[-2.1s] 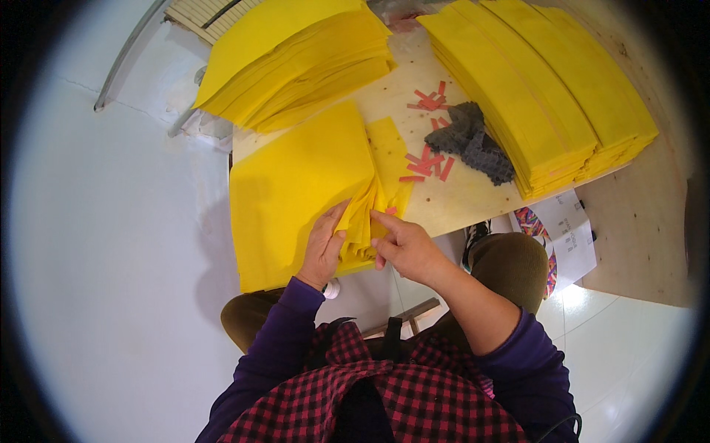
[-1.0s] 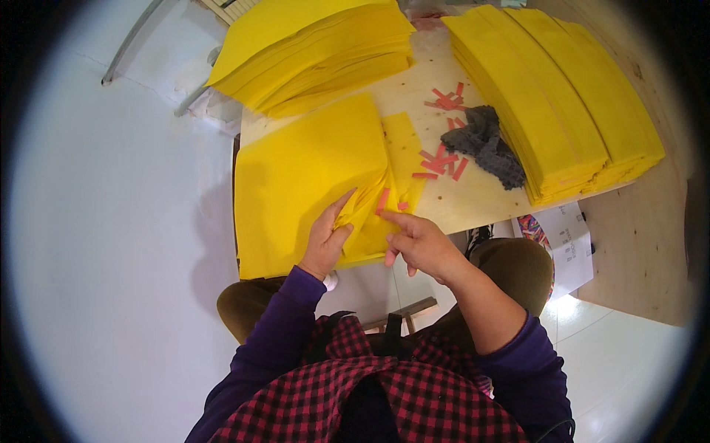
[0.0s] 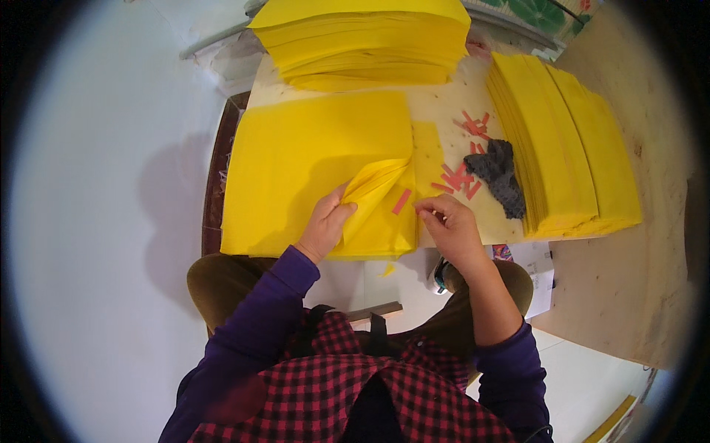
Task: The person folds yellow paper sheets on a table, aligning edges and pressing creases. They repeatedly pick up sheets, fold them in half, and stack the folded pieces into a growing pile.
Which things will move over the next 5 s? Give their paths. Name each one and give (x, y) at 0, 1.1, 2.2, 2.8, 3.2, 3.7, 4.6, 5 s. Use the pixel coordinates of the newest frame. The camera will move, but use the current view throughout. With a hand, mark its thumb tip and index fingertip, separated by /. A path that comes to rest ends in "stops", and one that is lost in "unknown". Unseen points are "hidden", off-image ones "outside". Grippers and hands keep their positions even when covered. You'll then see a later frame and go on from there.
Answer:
left hand: (353, 207)/(360, 183) (350, 197)/(367, 189) (363, 222)/(378, 182) (358, 210)/(371, 180) (360, 210)/(372, 179) (358, 211)/(371, 179) (366, 220)/(373, 178) (367, 221)/(375, 181)
right hand: (423, 213)/(418, 204) (395, 206)/(389, 190) (405, 212)/(403, 205) (416, 223)/(406, 210) (425, 225)/(420, 220) (422, 217)/(415, 211) (401, 201)/(392, 190) (397, 199)/(394, 184)

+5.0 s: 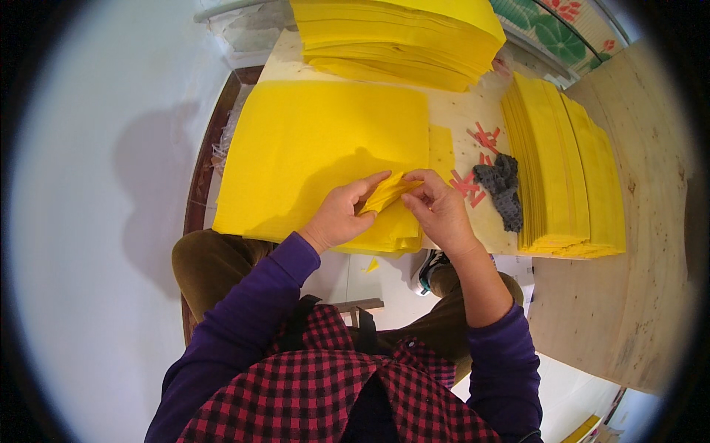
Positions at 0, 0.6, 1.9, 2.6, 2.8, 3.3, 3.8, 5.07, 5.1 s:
small red paper strip: hidden hidden (408, 203) (451, 190) hidden hidden hidden hidden hidden
left hand: (371, 215)/(385, 176) (374, 217)/(388, 183) (359, 191)/(363, 190) (369, 198)/(371, 195) (376, 204)/(381, 190) (380, 222)/(392, 180) (382, 214)/(394, 200) (263, 222)/(273, 197) (246, 221)/(256, 196)
right hand: (406, 197)/(405, 182) (402, 196)/(403, 190) (416, 204)/(415, 196) (451, 192)/(455, 164) (413, 195)/(413, 156) (415, 207)/(406, 199) (407, 209)/(405, 197) (407, 195)/(414, 189) (407, 194)/(415, 188)

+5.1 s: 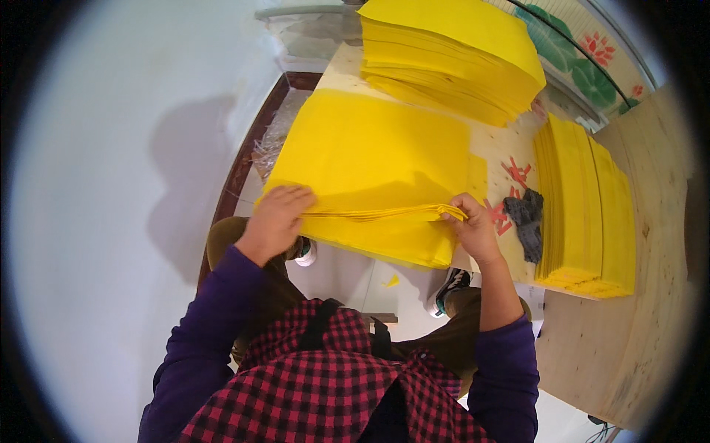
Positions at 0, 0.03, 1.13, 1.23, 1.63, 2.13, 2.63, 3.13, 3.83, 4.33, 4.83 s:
bundle of yellow paper sheets: (375, 166) (374, 165) (373, 156) (374, 156) (371, 155) (372, 158) (373, 156) (374, 156) (374, 157) (375, 155) (373, 149)
left hand: (304, 219)/(319, 198) (289, 215)/(302, 194) (284, 146)/(291, 153) (284, 145)/(288, 151) (282, 145)/(282, 150) (288, 150)/(282, 155) (287, 148)/(283, 156) (285, 152)/(281, 157) (288, 152)/(282, 158) (292, 156)/(282, 160) (297, 153)/(287, 157)
right hand: (442, 216)/(449, 211) (442, 215)/(450, 210) (468, 187)/(464, 198) (469, 187)/(466, 200) (463, 188)/(466, 202) (461, 189)/(465, 201) (460, 189)/(465, 198) (464, 185)/(467, 195) (462, 188)/(467, 192) (462, 191)/(470, 189) (331, 172)/(345, 139)

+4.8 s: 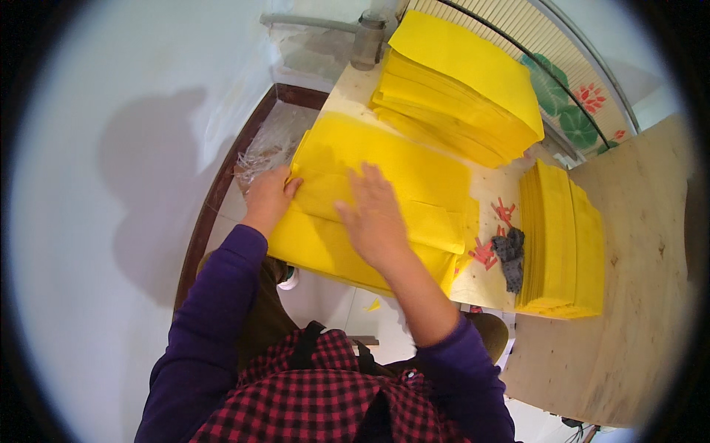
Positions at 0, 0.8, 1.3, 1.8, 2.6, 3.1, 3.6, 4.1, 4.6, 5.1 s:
left hand: (297, 179)/(285, 181) (298, 177)/(287, 178) (334, 196)/(340, 172) (374, 220)/(373, 189) (311, 186)/(304, 157) (313, 186)/(305, 158) unknown

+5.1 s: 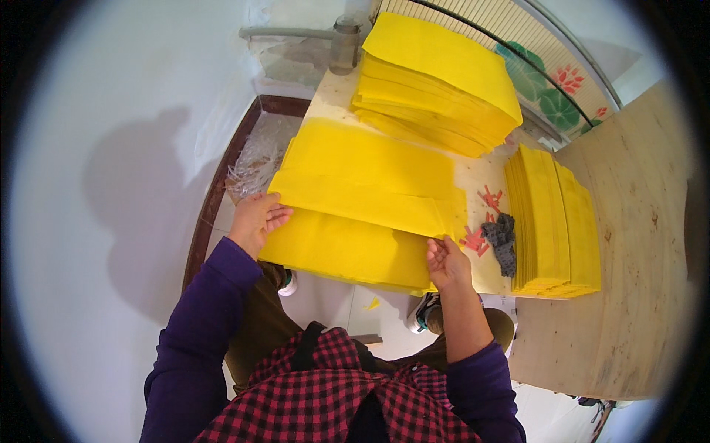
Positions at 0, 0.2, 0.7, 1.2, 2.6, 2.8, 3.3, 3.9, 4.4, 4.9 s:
bundle of yellow paper sheets: (368, 183) (367, 186) (366, 197) (359, 199) (360, 198) (358, 197) (361, 198) (363, 198) (361, 195) (358, 201)
left hand: (277, 193)/(276, 194) (271, 197)/(273, 197) (266, 206)/(274, 209) (280, 176)/(283, 182) (282, 176)/(276, 181) (281, 175)/(276, 181) (284, 167)/(288, 172) (291, 157)/(295, 154) stops
right hand: (449, 235)/(437, 236) (453, 240)/(441, 240) (460, 243)/(447, 243) (456, 222)/(450, 221) (447, 222)/(455, 211) (447, 223)/(454, 210) (451, 214)/(455, 208) (444, 188)/(445, 185) (445, 192)/(448, 188) (446, 194)/(446, 188)

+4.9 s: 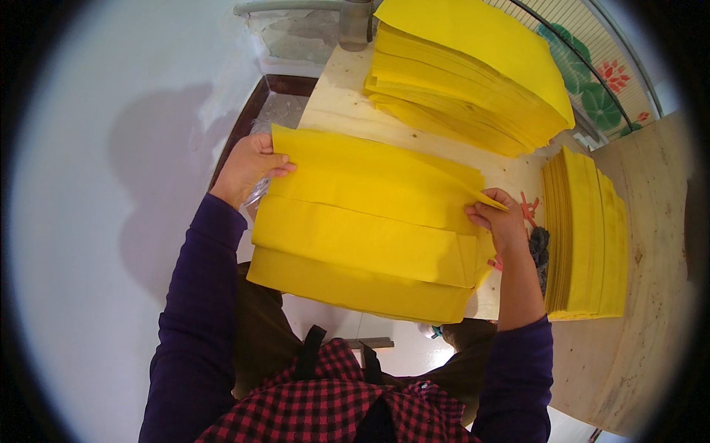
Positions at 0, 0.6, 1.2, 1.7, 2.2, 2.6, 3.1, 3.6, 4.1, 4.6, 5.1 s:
bundle of yellow paper sheets: (372, 208) (371, 212) (370, 215) (370, 219) (371, 220) (369, 226) (367, 225) (368, 227) (383, 226) stops
left hand: (287, 155)/(295, 148) (284, 161)/(289, 151) (285, 166)/(290, 156) (284, 182)/(285, 174) (277, 189)/(280, 181) (264, 194)/(278, 191) (252, 185)/(271, 178) (313, 184)/(321, 158) (343, 215)/(350, 183) stops
right hand: (476, 202)/(477, 194) (474, 217)/(473, 207) (474, 215)/(472, 210) (471, 225)/(469, 223) (473, 229)/(472, 227) (468, 235)/(467, 233) (465, 237)/(466, 233) (465, 237)/(465, 232) (488, 238)/(486, 219) (502, 240)/(497, 225) (499, 230)/(485, 217)

